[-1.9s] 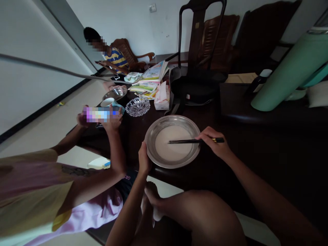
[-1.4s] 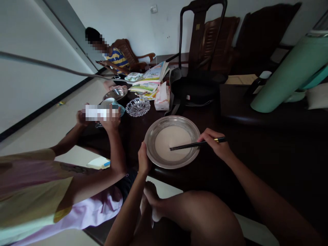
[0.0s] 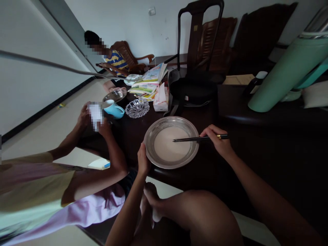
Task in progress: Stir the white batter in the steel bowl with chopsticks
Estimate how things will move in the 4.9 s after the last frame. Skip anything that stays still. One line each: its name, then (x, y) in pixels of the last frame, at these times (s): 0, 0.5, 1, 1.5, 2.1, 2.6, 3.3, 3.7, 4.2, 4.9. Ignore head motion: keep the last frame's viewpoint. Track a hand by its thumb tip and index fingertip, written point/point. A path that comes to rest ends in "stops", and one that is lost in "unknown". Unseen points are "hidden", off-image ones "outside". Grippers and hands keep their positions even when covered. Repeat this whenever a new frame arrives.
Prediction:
pair of black chopsticks: (200, 139) (194, 145) (201, 142) (195, 142) (192, 144) (201, 143) (199, 143) (195, 144) (199, 140) (201, 142)
right hand: (203, 131)/(200, 139) (200, 135)/(197, 142) (204, 130)/(201, 139) (199, 135)/(197, 141) (197, 136)/(195, 142) (203, 130)/(199, 138) (206, 130)/(200, 135) (201, 132)/(198, 138) (203, 131)/(199, 137) (205, 130)/(200, 136)

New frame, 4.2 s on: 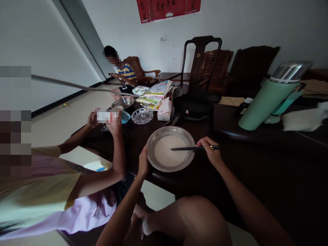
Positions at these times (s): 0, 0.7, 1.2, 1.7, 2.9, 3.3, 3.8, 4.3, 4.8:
pair of black chopsticks: (195, 148) (197, 151) (189, 151) (194, 152) (184, 142) (189, 142) (184, 144) (183, 143) (184, 140)
right hand: (199, 140)/(196, 146) (201, 140)/(197, 146) (195, 144)/(193, 149) (198, 141)/(194, 146) (186, 130)/(185, 138) (187, 130)/(189, 139) (184, 138)/(184, 144) (183, 137)/(184, 143) (184, 135)/(186, 142)

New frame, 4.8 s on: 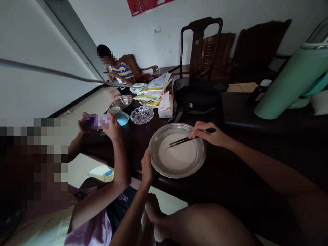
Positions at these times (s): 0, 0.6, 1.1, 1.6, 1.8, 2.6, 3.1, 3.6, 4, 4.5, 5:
pair of black chopsticks: (192, 138) (201, 137) (201, 135) (200, 135) (205, 140) (197, 136) (197, 146) (197, 145) (208, 140) (211, 138) (202, 137)
right hand: (192, 132)/(194, 140) (199, 123)/(203, 138) (197, 123)/(202, 136) (195, 127)/(199, 139) (201, 128)/(209, 144) (193, 127)/(197, 138) (192, 137)/(199, 150) (192, 135)/(200, 146) (201, 125)/(208, 141) (203, 127)/(209, 143) (202, 122)/(203, 127)

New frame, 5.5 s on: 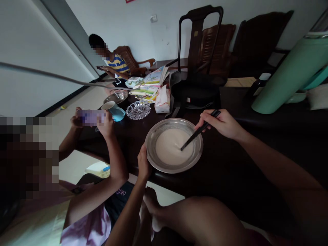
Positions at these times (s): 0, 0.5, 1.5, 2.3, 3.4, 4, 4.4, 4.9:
pair of black chopsticks: (200, 131) (201, 129) (195, 129) (197, 138) (202, 133) (202, 133) (190, 134) (185, 142)
right hand: (199, 115)/(198, 128) (199, 114)/(198, 128) (193, 121)/(193, 132) (195, 124)/(195, 138) (200, 119)/(198, 134) (199, 119)/(198, 136) (189, 130)/(186, 137) (186, 135)/(184, 144)

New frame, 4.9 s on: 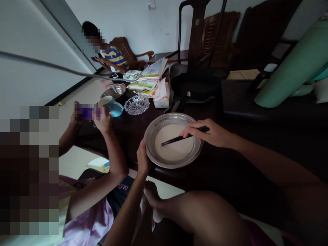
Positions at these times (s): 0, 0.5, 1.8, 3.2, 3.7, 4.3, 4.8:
pair of black chopsticks: (185, 137) (206, 134) (206, 131) (197, 139) (199, 138) (204, 138) (201, 134)
right hand: (186, 130)/(184, 139) (201, 121)/(200, 137) (202, 116)/(203, 135) (192, 132)/(197, 144) (197, 128)/(202, 143) (193, 137)/(203, 140) (190, 125)/(197, 134)

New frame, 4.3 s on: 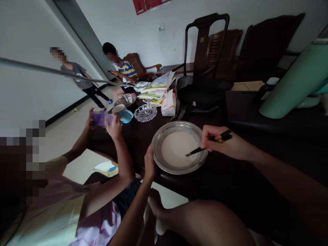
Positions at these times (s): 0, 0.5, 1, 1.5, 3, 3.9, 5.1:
pair of black chopsticks: (208, 145) (206, 141) (216, 146) (208, 145) (207, 151) (204, 147) (203, 147)
right hand: (198, 143)/(208, 147) (195, 132)/(202, 141) (226, 128)/(215, 140) (213, 133)/(211, 144) (212, 142)/(210, 151) (207, 147)/(205, 151) (206, 147)/(203, 150)

